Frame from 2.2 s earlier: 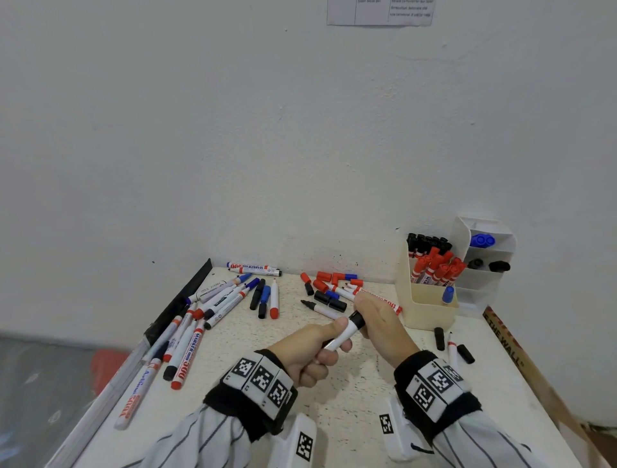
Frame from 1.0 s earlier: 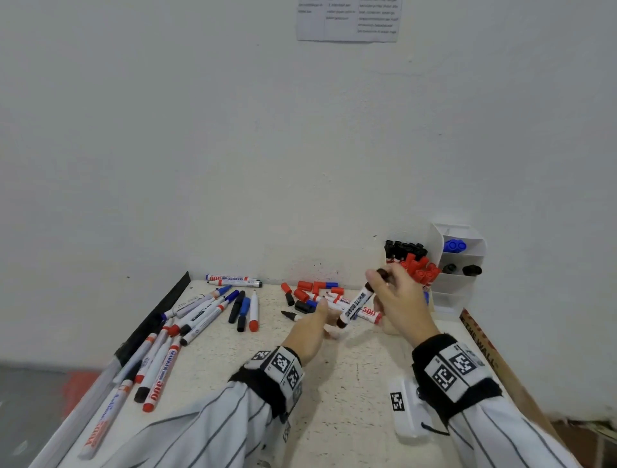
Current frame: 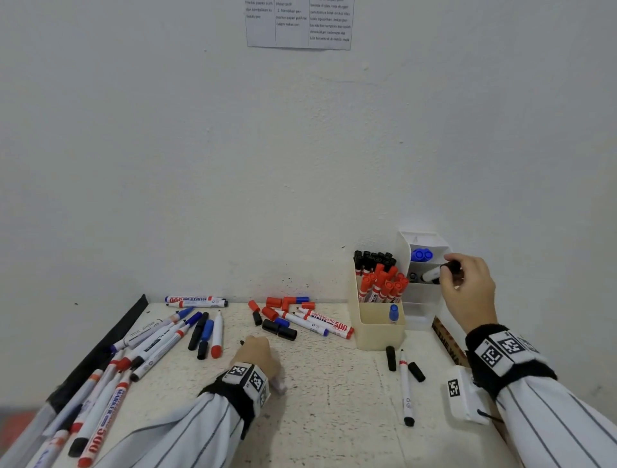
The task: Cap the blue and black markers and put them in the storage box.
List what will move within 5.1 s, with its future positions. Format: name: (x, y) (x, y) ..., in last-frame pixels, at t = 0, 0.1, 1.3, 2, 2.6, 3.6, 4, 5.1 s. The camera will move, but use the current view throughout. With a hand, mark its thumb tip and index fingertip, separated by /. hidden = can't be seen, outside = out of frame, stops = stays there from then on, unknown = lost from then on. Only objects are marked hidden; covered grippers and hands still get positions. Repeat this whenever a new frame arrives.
slim black marker: (262, 367) (262, 367) (217, 354) (186, 368) (171, 364) (208, 355) (228, 357) (231, 358)
black marker cap: (195, 341) (195, 341) (195, 341) (195, 341) hidden (239, 312) (251, 341) (246, 347)
blue marker cap: (207, 331) (207, 331) (207, 331) (207, 331) (202, 326) (244, 335) stops
left hand: (275, 356)/(265, 347) (275, 355)/(263, 344) (221, 348)/(224, 352) (191, 363)/(193, 353) (174, 366)/(169, 359) (214, 352)/(216, 343) (231, 359)/(239, 348) (237, 352)/(241, 369)
right hand: (447, 268)/(448, 255) (438, 271)/(441, 259) (358, 241)/(349, 239) (253, 327)/(247, 315) (194, 346)/(184, 339) (244, 306)/(233, 306) (259, 336)/(245, 333) (244, 326)/(252, 349)

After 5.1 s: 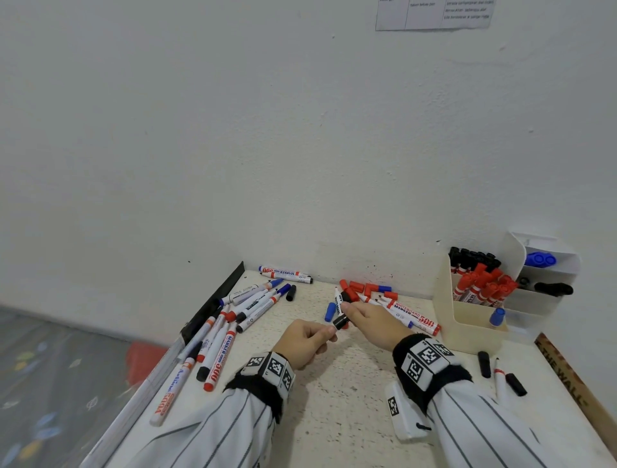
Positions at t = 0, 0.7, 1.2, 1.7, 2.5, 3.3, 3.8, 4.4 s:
slim black marker: (332, 327) (329, 321) (329, 313) (381, 311) (594, 281) (568, 261) (571, 278) (583, 280)
black marker cap: (341, 321) (355, 310) (352, 304) (399, 293) outside (600, 246) (601, 275) (616, 283)
red marker with white barrel: (221, 358) (221, 358) (239, 358) (257, 357) (314, 331) (318, 337) stops
left hand: (333, 324)/(336, 340) (293, 317)/(292, 312) (237, 347)/(234, 325) (263, 343)/(255, 354) (319, 321)/(309, 319) (322, 324)/(314, 326) stops
right hand: (342, 302)/(346, 324) (358, 293)/(360, 316) (358, 291)/(359, 312) (405, 280)/(400, 289) outside (599, 240)/(596, 238) (599, 273)/(595, 269) outside/(612, 276)

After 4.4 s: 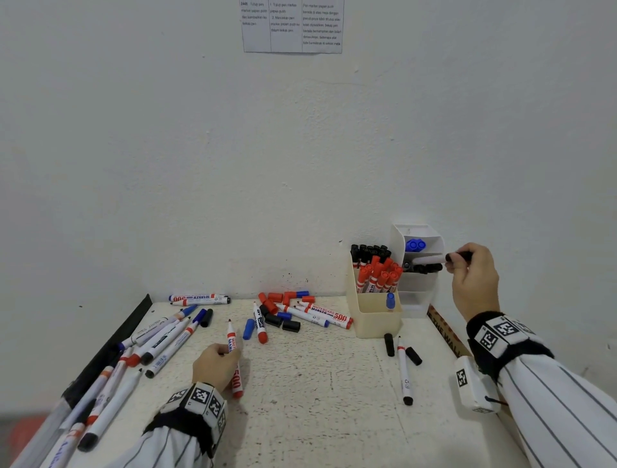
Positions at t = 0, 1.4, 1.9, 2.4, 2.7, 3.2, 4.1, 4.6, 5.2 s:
slim black marker: (441, 259) (424, 269) (420, 268) (417, 267) (419, 267) (415, 268) (417, 267) hidden hidden
right hand: (460, 253)/(459, 252) (421, 277)/(427, 264) (422, 277)/(421, 266) (411, 269)/(422, 268) (423, 265)/(421, 253) (419, 276)/(418, 271) (416, 266)/(423, 261) (441, 274)/(438, 262) (433, 256)/(430, 255)

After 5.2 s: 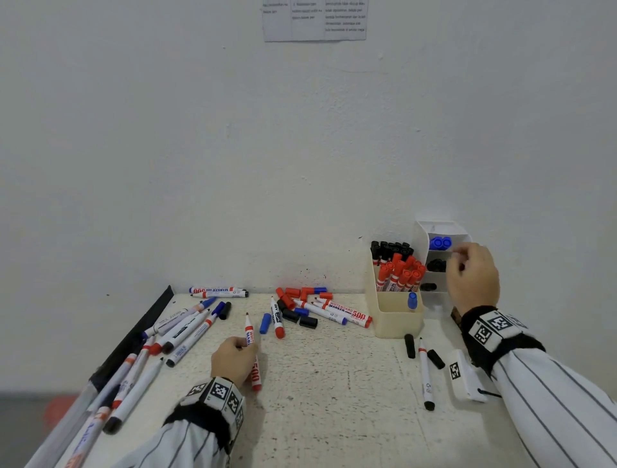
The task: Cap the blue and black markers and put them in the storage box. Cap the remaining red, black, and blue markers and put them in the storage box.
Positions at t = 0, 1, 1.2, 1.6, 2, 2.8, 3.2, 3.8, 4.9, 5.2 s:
red marker with white barrel: (253, 352) (244, 336) (245, 335) (247, 335) (254, 330) (275, 334) (279, 342) (281, 336) (266, 342) (268, 342)
red marker cap: hidden hidden hidden (301, 291) (308, 274) (303, 315) (296, 327) (290, 325) (289, 321) (290, 320)
left hand: (254, 341)/(250, 342) (243, 336)/(242, 334) (244, 336)/(243, 334) (248, 336)/(248, 335) (256, 334)/(257, 329) (264, 337)/(272, 330) (284, 338)/(281, 333) (279, 334)/(289, 347) (150, 383)/(139, 373) (147, 381)/(143, 360)
right hand: (460, 255)/(457, 253) (290, 304)/(289, 290) (300, 293)/(300, 292) (301, 294)/(299, 294) (307, 273)/(299, 265) (302, 318)/(296, 314) (294, 308)/(302, 331) (288, 304)/(291, 324) stops

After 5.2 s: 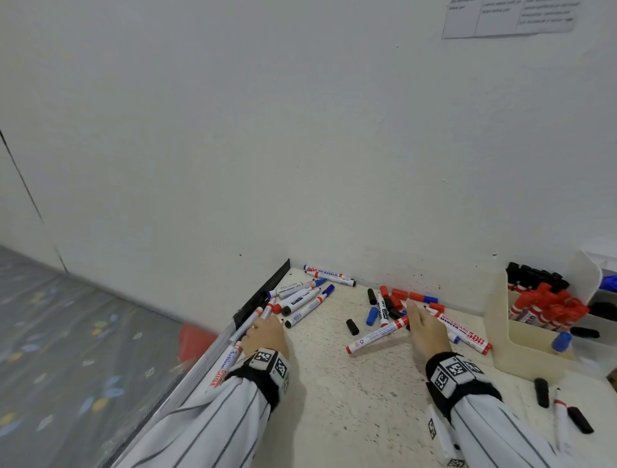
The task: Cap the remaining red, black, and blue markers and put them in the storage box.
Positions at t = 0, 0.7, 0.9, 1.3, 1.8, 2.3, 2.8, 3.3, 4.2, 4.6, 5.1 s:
red marker with white barrel: (378, 334) (489, 324) (575, 295) (555, 300) (542, 296) hidden hidden hidden hidden hidden hidden
red marker cap: (404, 320) (515, 304) outside (569, 291) (551, 282) hidden hidden hidden hidden hidden hidden
thick black marker: (262, 333) (349, 327) (363, 343) (366, 344) (360, 342) (349, 335) (352, 330) (378, 339) (381, 341) stops
black marker cap: (415, 328) (415, 328) (415, 328) (415, 328) (415, 328) (415, 328) (415, 329) (429, 328) (409, 335) (409, 335) (411, 329)
left hand: (274, 333)/(271, 315) (351, 323)/(348, 331) (372, 337)/(358, 329) (370, 334)/(360, 324) (362, 335)/(355, 323) (352, 322)/(349, 318) (359, 329)/(357, 319) (384, 342)/(380, 330) (391, 352)/(389, 332) (391, 355)/(392, 336) (391, 349)/(391, 329)
right hand: (409, 301)/(406, 326) (525, 284)/(516, 298) (611, 276)/(603, 273) (561, 292)/(564, 280) (553, 278)/(550, 276) (521, 283)/(517, 276) (414, 337)/(407, 316) (425, 321)/(422, 318) (415, 339)/(405, 328) (414, 337)/(408, 323) (420, 328)/(413, 318)

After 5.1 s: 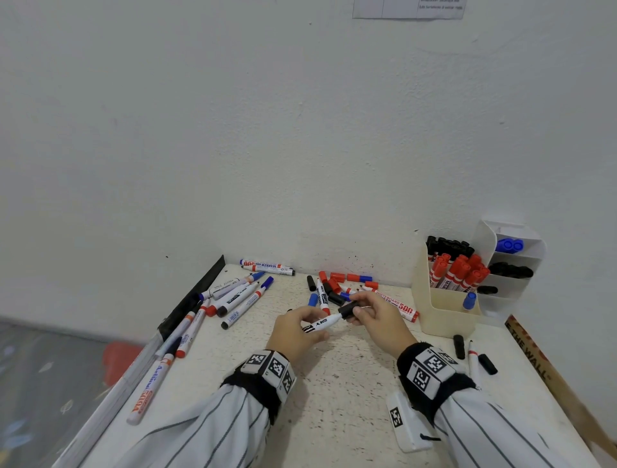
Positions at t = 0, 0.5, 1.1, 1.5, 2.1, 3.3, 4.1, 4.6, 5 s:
thick black marker: (322, 324) (322, 325) (328, 324) (345, 314) (362, 312) (377, 315) (382, 324) (395, 326) (401, 331)
black marker cap: (348, 310) (343, 315) (350, 315) (366, 310) (380, 306) (394, 311) (402, 317) (413, 321) (417, 326)
left hand: (330, 333)/(328, 314) (331, 331)/(330, 314) (337, 328)/(333, 313) (356, 311)/(354, 298) (373, 305)/(373, 326) (389, 309)/(383, 313) (398, 322)/(380, 343) (410, 324)/(391, 346) (414, 325)/(395, 349)
right hand: (355, 308)/(348, 299) (349, 312)/(343, 305) (354, 298)/(350, 314) (369, 289)/(372, 314) (382, 284)/(384, 307) (398, 294)/(402, 311) (405, 297)/(411, 318) (414, 300)/(421, 320) (419, 304)/(424, 326)

